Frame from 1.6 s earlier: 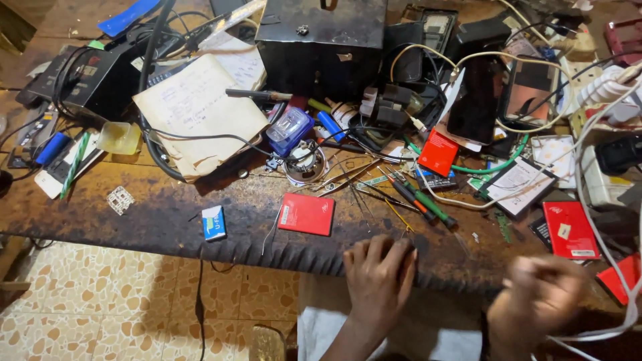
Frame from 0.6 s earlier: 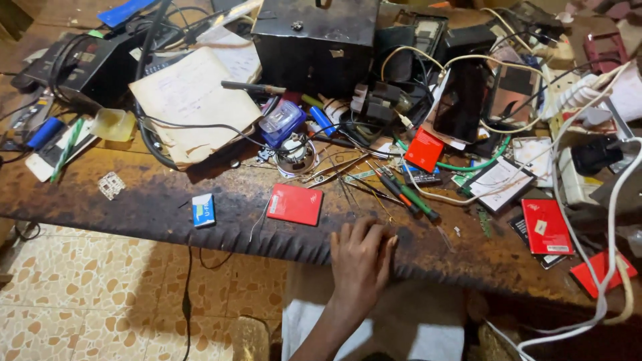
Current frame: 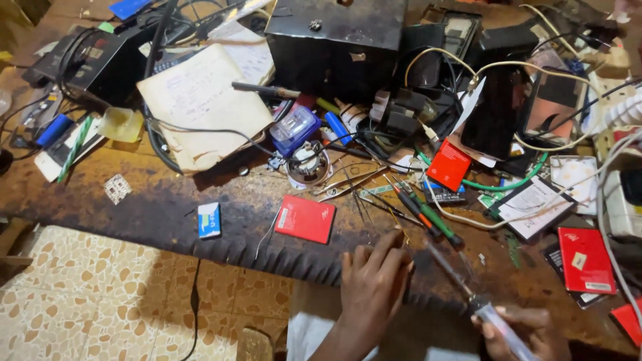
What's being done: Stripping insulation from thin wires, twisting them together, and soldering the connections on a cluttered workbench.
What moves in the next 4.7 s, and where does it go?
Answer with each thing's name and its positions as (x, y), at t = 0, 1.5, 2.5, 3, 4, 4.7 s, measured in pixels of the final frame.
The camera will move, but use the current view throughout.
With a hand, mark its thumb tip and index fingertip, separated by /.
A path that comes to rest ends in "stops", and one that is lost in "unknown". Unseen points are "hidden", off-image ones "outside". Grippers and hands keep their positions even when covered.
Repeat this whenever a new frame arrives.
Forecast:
soldering iron with pale handle: (480, 304) (465, 299) (465, 300) (469, 301) (464, 302) (477, 302)
right hand: (485, 327)/(501, 307) (471, 314)/(485, 302) (471, 312)/(484, 300) (475, 314)/(488, 308) (471, 315)/(486, 306) (486, 314)/(496, 306)

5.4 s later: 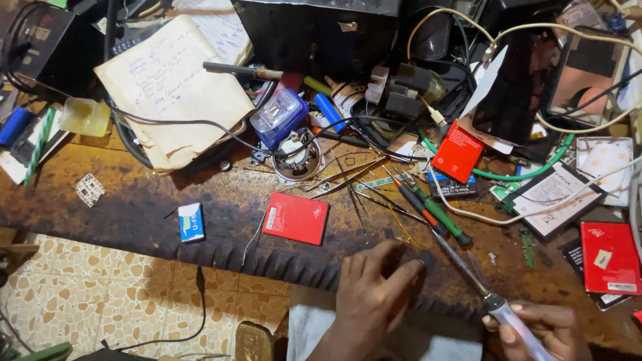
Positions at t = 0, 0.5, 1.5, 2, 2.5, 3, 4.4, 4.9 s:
soldering iron with pale handle: (496, 304) (494, 307) outside hidden hidden hidden hidden hidden
left hand: (416, 281)/(416, 261) (408, 259)/(399, 241) (413, 302)/(411, 292) (416, 297)/(413, 284) (425, 276)/(417, 272) (431, 282)/(417, 258) (410, 268)/(415, 263) (432, 300)/(414, 282)
right hand: (504, 325)/(522, 311) (505, 335)/(519, 313) outside outside (465, 310)/(487, 282) (449, 322)/(472, 291) (496, 299)/(491, 289) (464, 270)/(468, 263)

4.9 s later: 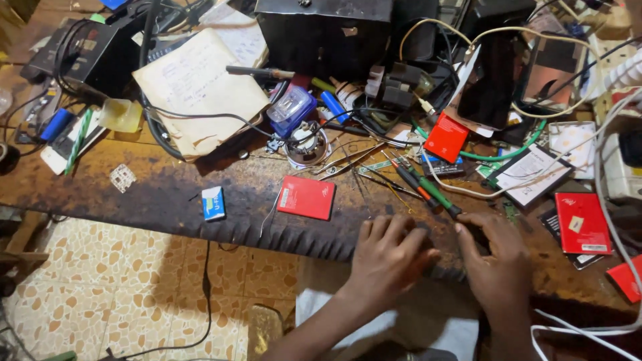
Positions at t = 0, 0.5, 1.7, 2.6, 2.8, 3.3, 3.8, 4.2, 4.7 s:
left hand: (434, 251)/(418, 237) (407, 223)/(405, 223) (428, 249)/(428, 245) (391, 248)/(386, 226) (438, 255)/(426, 238) (433, 245)/(429, 239) (362, 205)/(358, 196) (362, 239)/(358, 223) (383, 276)/(396, 264)
right hand: (461, 229)/(463, 221) (453, 308)/(460, 304) (485, 284)/(482, 275) (402, 270)/(400, 261) (407, 276)/(416, 266) (400, 282)/(393, 275) (394, 270)/(389, 278) (397, 272)/(394, 281) (405, 286)/(404, 284)

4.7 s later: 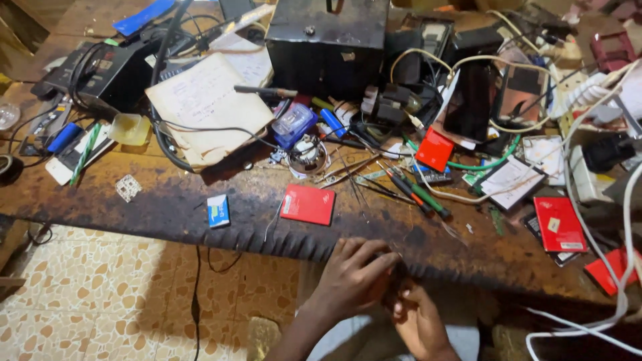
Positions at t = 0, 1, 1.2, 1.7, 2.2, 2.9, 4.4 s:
thin bare wire strand: hidden (451, 297) (461, 281) (454, 248) (452, 225) (459, 217) (432, 236)
left hand: (384, 274)/(396, 261) (437, 303)/(422, 308) (440, 286)/(423, 292) (431, 255)/(425, 263) (414, 215)/(410, 207) (415, 209)/(414, 203) (386, 218)/(392, 206)
right hand: (403, 293)/(401, 292) (441, 294)/(436, 304) (446, 275)/(441, 288) (448, 252)/(436, 253) (441, 226)/(437, 225) (449, 213)/(439, 211) (416, 236)/(411, 232)

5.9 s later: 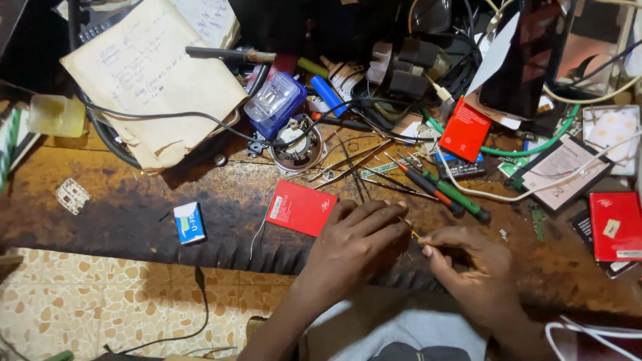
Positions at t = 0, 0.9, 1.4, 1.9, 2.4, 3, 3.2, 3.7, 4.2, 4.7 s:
thin bare wire strand: (441, 252) (429, 245) stops
left hand: (391, 249)/(406, 230) (397, 253)/(406, 236) (398, 248)/(405, 235) (397, 261)/(409, 243) (400, 263)/(410, 245) (399, 262)/(413, 243) (401, 259)/(413, 241) (400, 258)/(412, 240) (402, 256)/(411, 239) (398, 253)/(411, 238)

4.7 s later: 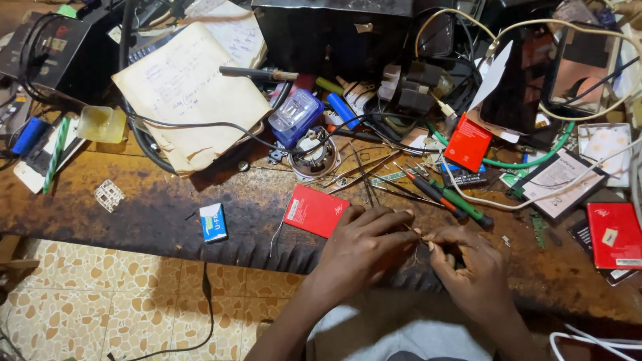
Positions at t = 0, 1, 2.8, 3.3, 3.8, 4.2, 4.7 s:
thin yellow wire: (414, 232) (414, 241) (401, 234) (401, 234) (401, 234) (413, 245) (413, 243)

